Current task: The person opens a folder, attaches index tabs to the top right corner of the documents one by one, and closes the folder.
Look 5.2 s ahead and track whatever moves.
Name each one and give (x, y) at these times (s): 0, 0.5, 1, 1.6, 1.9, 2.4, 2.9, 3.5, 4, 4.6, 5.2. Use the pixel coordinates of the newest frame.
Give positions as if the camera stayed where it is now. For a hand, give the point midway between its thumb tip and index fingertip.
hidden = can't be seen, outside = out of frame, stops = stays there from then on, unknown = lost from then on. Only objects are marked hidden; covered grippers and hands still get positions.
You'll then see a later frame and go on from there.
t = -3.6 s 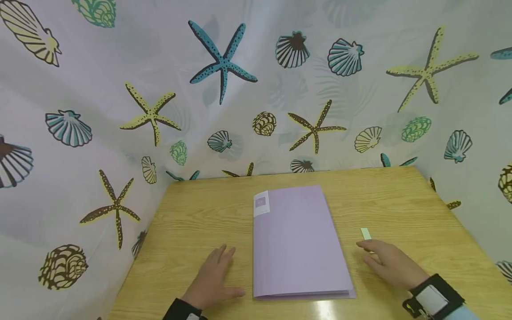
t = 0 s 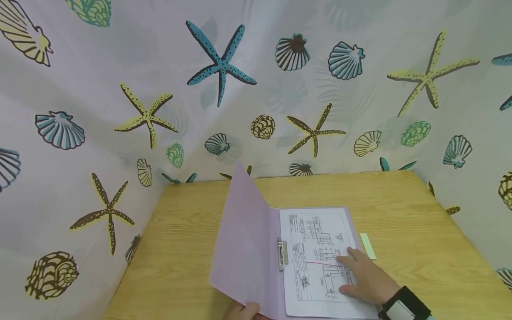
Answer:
left hand: (266, 294) (266, 291) (246, 274) (185, 261) (191, 262) (228, 283) (291, 279) (298, 286) stops
right hand: (334, 269) (332, 265) (332, 266) (333, 270) (333, 270) (333, 271) (332, 272) (334, 270) (334, 272) (333, 267) (366, 241)

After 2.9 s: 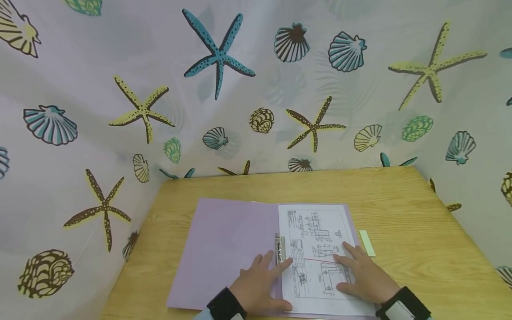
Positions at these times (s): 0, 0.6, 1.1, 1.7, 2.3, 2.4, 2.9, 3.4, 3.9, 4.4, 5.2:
pale green index tab pad: (367, 243) (367, 243) (367, 243) (367, 243) (367, 243) (367, 243) (368, 238) (368, 239) (366, 239) (327, 242) (288, 246)
left hand: (291, 275) (297, 282) (296, 283) (296, 283) (296, 281) (295, 280) (293, 267) (290, 262) (283, 261) (285, 242) (284, 238)
right hand: (332, 267) (333, 265) (333, 267) (333, 263) (366, 237) (370, 237) (368, 240) (367, 247) (367, 247) (330, 249) (296, 242)

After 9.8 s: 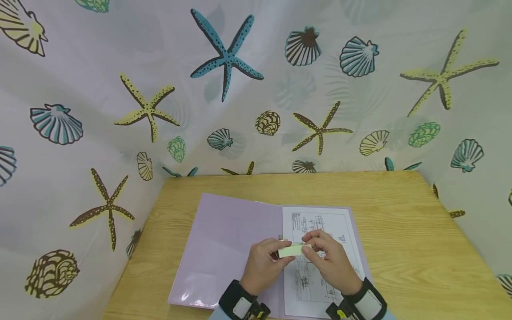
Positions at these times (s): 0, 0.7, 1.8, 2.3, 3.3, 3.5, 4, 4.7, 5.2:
pale green index tab pad: (294, 251) (297, 254) (311, 250) (366, 240) (377, 262) (374, 262) (373, 258) (370, 259) (367, 261)
single pale green index tab: hidden (293, 251) (287, 246) (287, 248) (284, 253) (284, 255) (284, 253) (298, 249) (314, 251)
left hand: (293, 246) (298, 247) (282, 244) (282, 248) (281, 253) (281, 254) (282, 252) (295, 249) (311, 250)
right hand: (303, 246) (303, 246) (316, 245) (363, 230) (373, 252) (369, 252) (368, 247) (332, 233) (313, 244)

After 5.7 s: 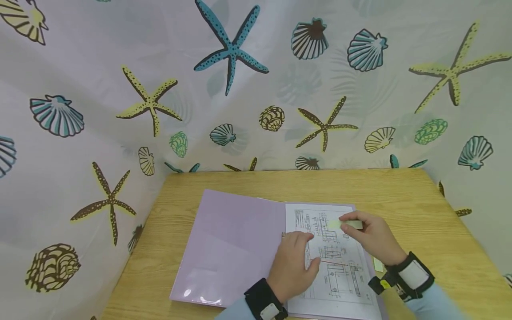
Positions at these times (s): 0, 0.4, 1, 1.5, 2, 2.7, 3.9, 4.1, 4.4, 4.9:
single pale green index tab: (344, 224) (353, 211) (346, 219) (349, 221) (350, 221) (351, 222) (352, 221) (352, 221) (350, 223) hidden
left hand: (316, 243) (326, 274) (323, 281) stops
right hand: (337, 220) (345, 207) (340, 215) (337, 218) (338, 219) (340, 220) (341, 221) (342, 221) (345, 217) (342, 212)

